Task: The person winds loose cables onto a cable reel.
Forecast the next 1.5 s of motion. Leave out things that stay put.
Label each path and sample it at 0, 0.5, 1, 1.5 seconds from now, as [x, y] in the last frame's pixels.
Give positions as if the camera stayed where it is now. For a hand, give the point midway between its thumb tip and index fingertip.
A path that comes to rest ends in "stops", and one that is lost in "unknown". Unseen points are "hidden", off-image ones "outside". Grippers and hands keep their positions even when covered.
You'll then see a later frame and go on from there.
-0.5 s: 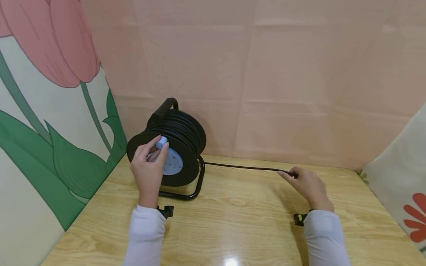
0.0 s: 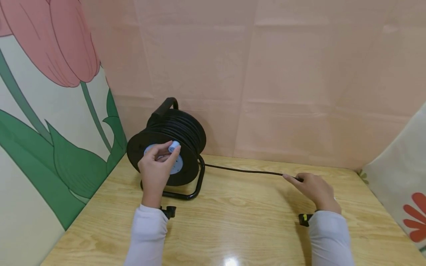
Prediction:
left hand: [187, 145] [198, 153] [201, 160] [205, 172]
right hand: [301, 181] [302, 188] [298, 181] [291, 176]

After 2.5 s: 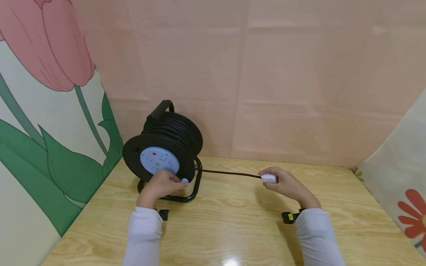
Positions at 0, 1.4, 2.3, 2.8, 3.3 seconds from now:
black cable with white plug: [238, 174] [227, 180] [218, 181] [213, 182] [207, 184]
left hand: [196, 185] [182, 194] [166, 189] [158, 184] [150, 177]
right hand: [272, 178] [252, 184] [235, 182] [227, 180] [215, 186]

